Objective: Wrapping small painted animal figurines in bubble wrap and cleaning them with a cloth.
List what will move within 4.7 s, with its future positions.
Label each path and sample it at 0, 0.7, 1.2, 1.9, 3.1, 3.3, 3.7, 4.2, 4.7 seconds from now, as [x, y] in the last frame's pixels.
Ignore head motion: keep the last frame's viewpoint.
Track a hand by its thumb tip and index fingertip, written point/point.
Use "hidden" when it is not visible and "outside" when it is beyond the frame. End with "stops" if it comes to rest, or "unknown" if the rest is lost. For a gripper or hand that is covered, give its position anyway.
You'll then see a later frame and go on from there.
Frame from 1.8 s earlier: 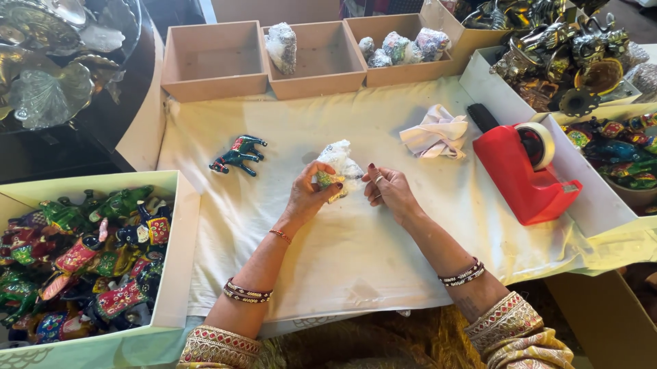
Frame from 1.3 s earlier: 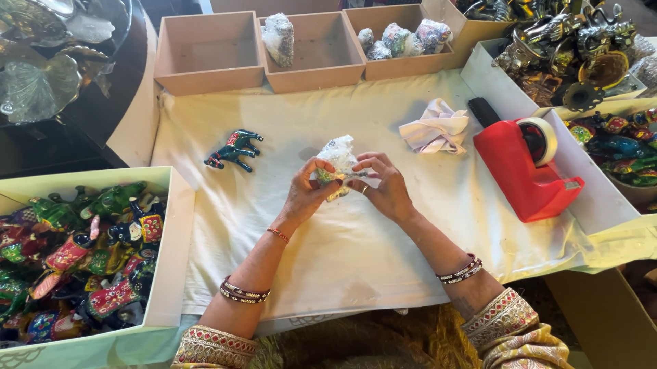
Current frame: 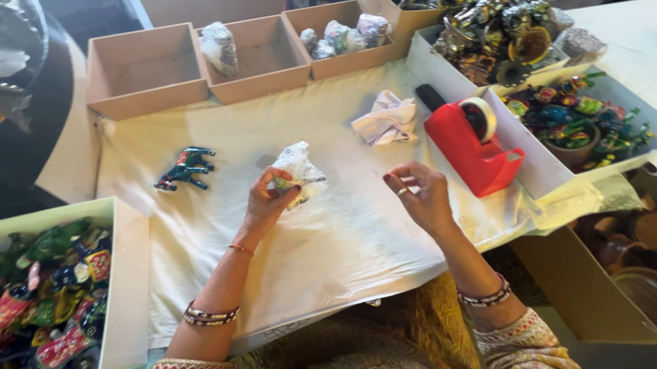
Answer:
right hand: [387, 175]/[391, 177] [523, 144]/[525, 143] [510, 148]/[513, 151] [521, 161]/[526, 153] [517, 174]/[515, 180] [480, 185]/[475, 179] [322, 194]/[325, 189] [314, 190]/[333, 181] [342, 164]/[341, 167]

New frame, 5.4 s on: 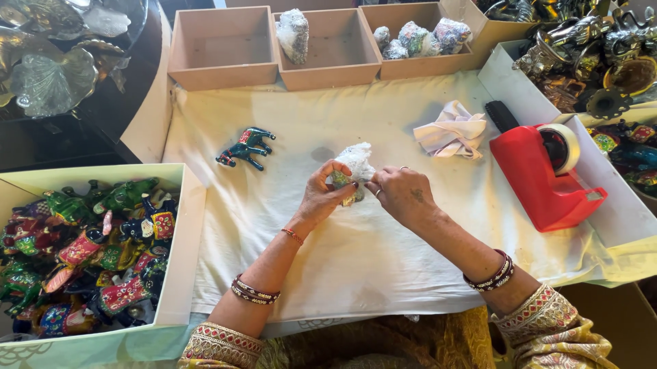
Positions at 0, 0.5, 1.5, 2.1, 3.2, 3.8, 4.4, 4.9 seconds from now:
bubble-wrapped animal figurine: [351, 170] [351, 170] [353, 168] [352, 157] [376, 144] [357, 160] [396, 121] [423, 11]
left hand: [355, 187]/[349, 176] [354, 184]/[347, 173] [350, 184]/[345, 172] [355, 180]/[329, 133] [338, 163]/[334, 144] [339, 171]/[340, 161] [363, 178]/[359, 175] [370, 179]/[370, 179]
right hand: [368, 185]/[378, 186] [370, 181]/[378, 178] [387, 150]/[377, 156] [389, 149]/[375, 152] [390, 151]/[385, 144] [379, 162]/[371, 150] [411, 127]/[410, 120] [427, 9]/[436, 2]

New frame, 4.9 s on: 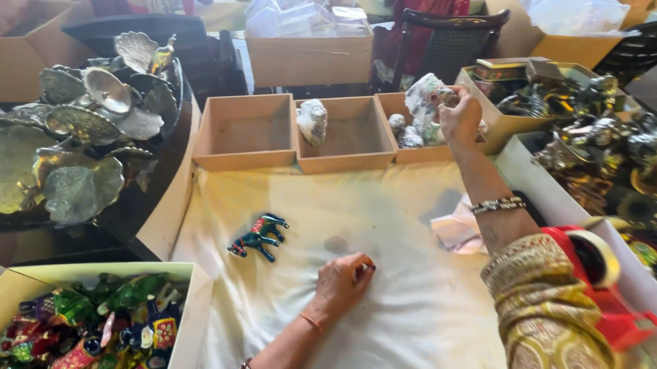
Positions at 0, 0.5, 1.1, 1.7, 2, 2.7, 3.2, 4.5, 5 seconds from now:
bubble-wrapped animal figurine: [429, 98] [412, 102] [415, 110] [414, 106] [418, 113] stops
teal painted horse figurine with red saddle: [259, 235] [259, 235] [259, 235] [259, 235] [259, 235] [259, 235] [259, 235] [386, 302] [375, 292]
pale pink cleaning cloth: [458, 230] [458, 230] [458, 230] [458, 230] [458, 230] [403, 266] [380, 273] [386, 257] [402, 272]
left hand: [371, 269]/[370, 268] [372, 268]/[369, 266] [372, 266]/[369, 266] [374, 265]/[371, 263] [376, 270]/[372, 270] [369, 270]/[367, 266] [336, 247]/[332, 239] [390, 306]/[373, 253] [391, 307]/[381, 272]
right hand: [433, 97]/[442, 90] [412, 100]/[423, 96] [419, 113]/[423, 106] [412, 112]/[420, 101] [426, 165]/[433, 163] [399, 256]/[401, 246] [375, 266]/[373, 242] [382, 247]/[384, 246] [394, 254]/[391, 246]

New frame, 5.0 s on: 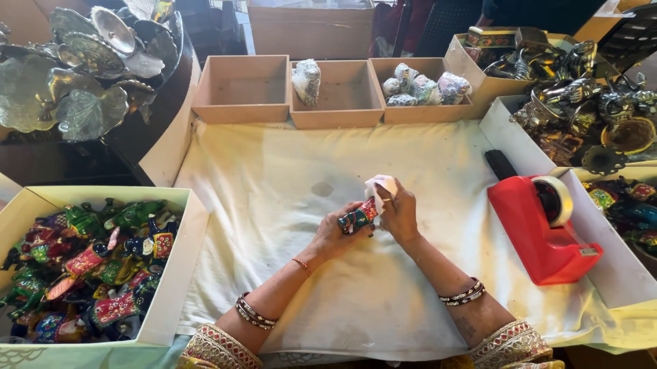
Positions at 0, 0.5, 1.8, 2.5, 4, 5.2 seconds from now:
teal painted horse figurine with red saddle: [359, 216] [360, 222] [367, 218] [371, 228] hidden [365, 229]
pale pink cleaning cloth: [380, 191] [371, 196] [385, 195] [384, 205] [352, 212] [365, 203]
left hand: [373, 230]/[366, 205] [373, 232]/[365, 213] [374, 233]/[366, 210] [368, 236]/[372, 208] [372, 225]/[364, 208] [360, 238]/[366, 213]
right hand: [378, 187]/[376, 182] [370, 200]/[365, 189] [385, 189]/[378, 192] [375, 198]/[372, 186] [359, 212]/[357, 199] [369, 199]/[366, 193]

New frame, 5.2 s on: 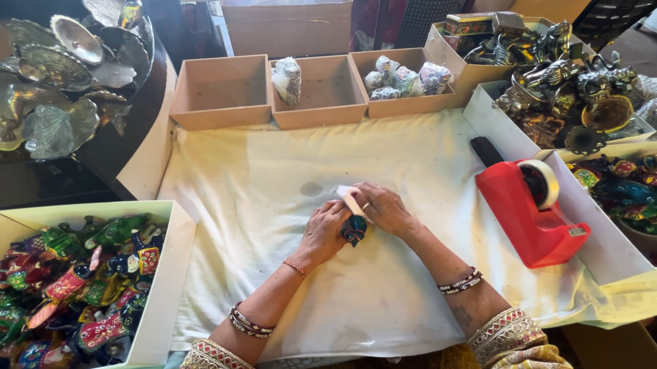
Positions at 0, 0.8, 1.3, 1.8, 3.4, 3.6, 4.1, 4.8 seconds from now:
teal painted horse figurine with red saddle: [354, 227] [348, 189] [349, 200] [354, 215] [341, 211] [338, 211] [346, 210] [355, 209]
pale pink cleaning cloth: [351, 200] [370, 204] [391, 182] [368, 190] [348, 206] [344, 207] [352, 208] [353, 202]
left hand: [350, 236]/[354, 210] [347, 211]/[328, 176] [352, 209]/[336, 194] [365, 225]/[355, 199] outside/[439, 342] [435, 320]/[424, 274] [385, 231]/[350, 176] [362, 222]/[352, 203]
right hand: [356, 196]/[353, 190] [355, 191]/[350, 178] [380, 171]/[392, 161] [362, 190]/[360, 184] [342, 205]/[345, 191] [340, 206]/[342, 192] [358, 203]/[349, 188] [354, 203]/[348, 188]

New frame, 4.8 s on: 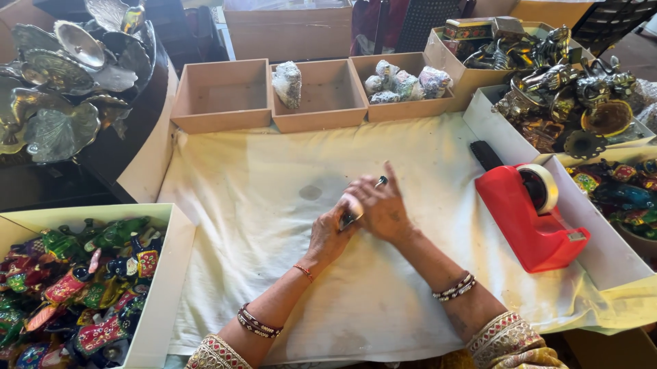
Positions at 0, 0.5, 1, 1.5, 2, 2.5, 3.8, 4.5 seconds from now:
teal painted horse figurine with red saddle: [354, 211] [361, 206] [357, 205] [333, 194] [348, 200] [365, 207] [353, 215] [359, 211]
pale pink cleaning cloth: [352, 204] [385, 193] [378, 204] [379, 201] [343, 204] [398, 173] [359, 193] [374, 184]
left hand: [361, 224]/[352, 205] [366, 218]/[360, 192] [359, 209]/[357, 200] [336, 196]/[327, 187] [359, 225]/[347, 211] [367, 220]/[363, 197] [365, 224]/[355, 203] [368, 223]/[361, 198]
right hand: [353, 205]/[347, 190] [377, 191]/[379, 187] [370, 182]/[376, 174] [376, 212]/[367, 192] [343, 212]/[341, 193] [389, 167]/[390, 164] [357, 191]/[357, 178] [374, 176]/[381, 171]

